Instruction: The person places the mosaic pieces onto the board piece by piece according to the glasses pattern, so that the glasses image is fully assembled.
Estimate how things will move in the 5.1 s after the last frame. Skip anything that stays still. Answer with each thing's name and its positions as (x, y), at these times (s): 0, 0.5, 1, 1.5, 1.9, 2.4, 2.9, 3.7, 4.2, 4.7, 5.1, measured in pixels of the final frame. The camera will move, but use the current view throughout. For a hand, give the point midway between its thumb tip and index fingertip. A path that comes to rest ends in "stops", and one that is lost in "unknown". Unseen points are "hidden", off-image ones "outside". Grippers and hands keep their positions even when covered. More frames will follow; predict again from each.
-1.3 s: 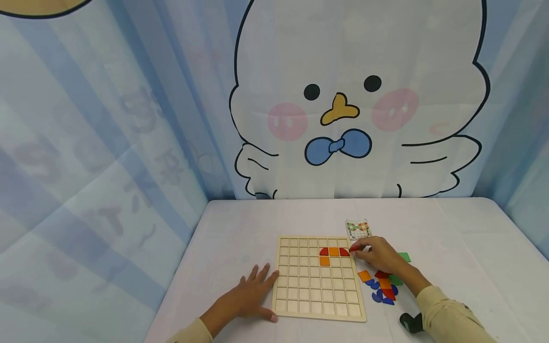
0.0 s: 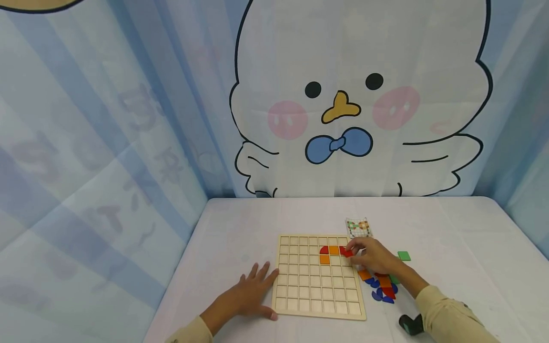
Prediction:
red quarter-circle tile: (348, 253) (336, 262) (327, 269) stops
right hand: (346, 255) (336, 263) (327, 270) (328, 270) (329, 269) (330, 263) (357, 263) (361, 274) stops

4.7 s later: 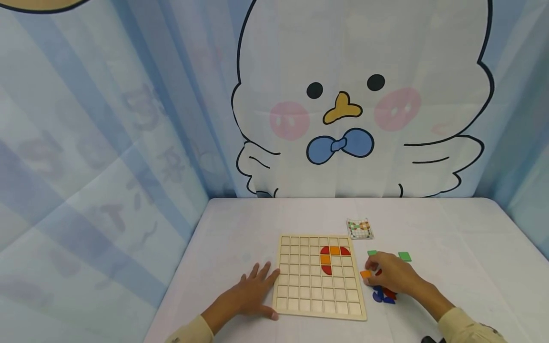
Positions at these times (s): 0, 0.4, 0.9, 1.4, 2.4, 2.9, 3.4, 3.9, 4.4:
orange square tile: (365, 274) (365, 274) (365, 273) (366, 272) (351, 269) (347, 270) (340, 271) stops
right hand: (365, 276) (363, 275) (362, 274) (362, 273) (349, 270) (345, 271) (340, 271) stops

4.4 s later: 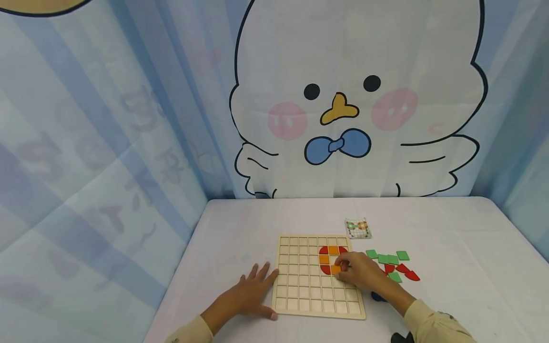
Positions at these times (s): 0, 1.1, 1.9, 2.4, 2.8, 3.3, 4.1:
red quarter-circle tile: (413, 275) (413, 275) (413, 275) (413, 275) (410, 273) (411, 273) (402, 267)
right hand: (337, 271) (338, 271) (365, 263) (404, 271) (409, 273) (409, 275) (397, 270)

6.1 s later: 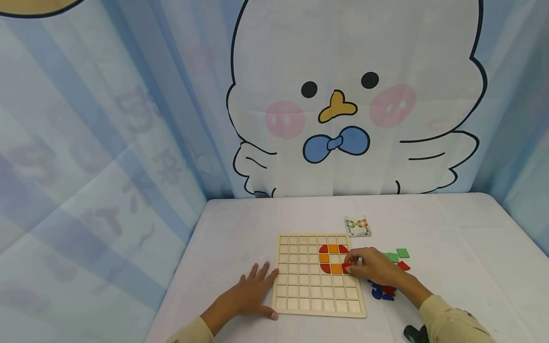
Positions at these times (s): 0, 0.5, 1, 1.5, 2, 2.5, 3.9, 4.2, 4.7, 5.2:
right hand: (345, 266) (343, 268) (344, 267) (344, 267) (343, 266) (345, 268) (347, 266) (359, 261) (375, 274) (378, 277)

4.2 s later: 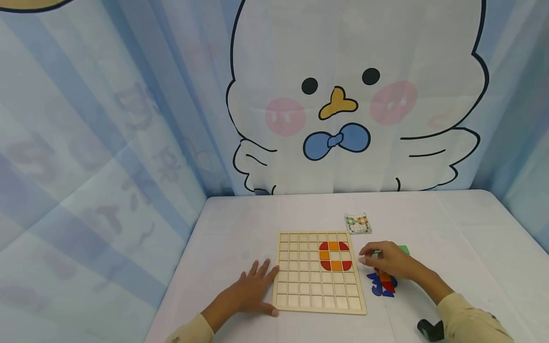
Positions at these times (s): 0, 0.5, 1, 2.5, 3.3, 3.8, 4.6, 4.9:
orange square tile: (384, 277) (384, 276) (384, 275) (386, 276) (385, 274) (378, 266) (359, 261) (356, 260)
right hand: (359, 259) (375, 271) (378, 275) (382, 278) (381, 277) (370, 269) (355, 262) (352, 260)

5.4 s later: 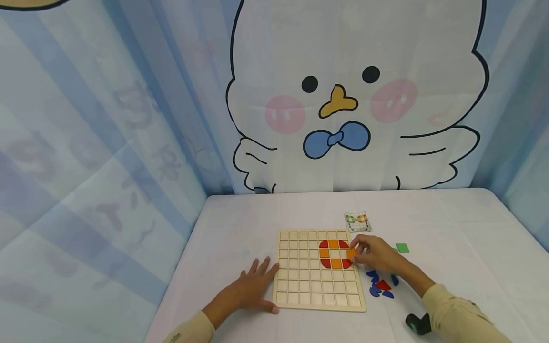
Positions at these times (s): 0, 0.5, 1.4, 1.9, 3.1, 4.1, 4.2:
right hand: (350, 253) (347, 251) (347, 254) (346, 253) (344, 253) (367, 273) (367, 274)

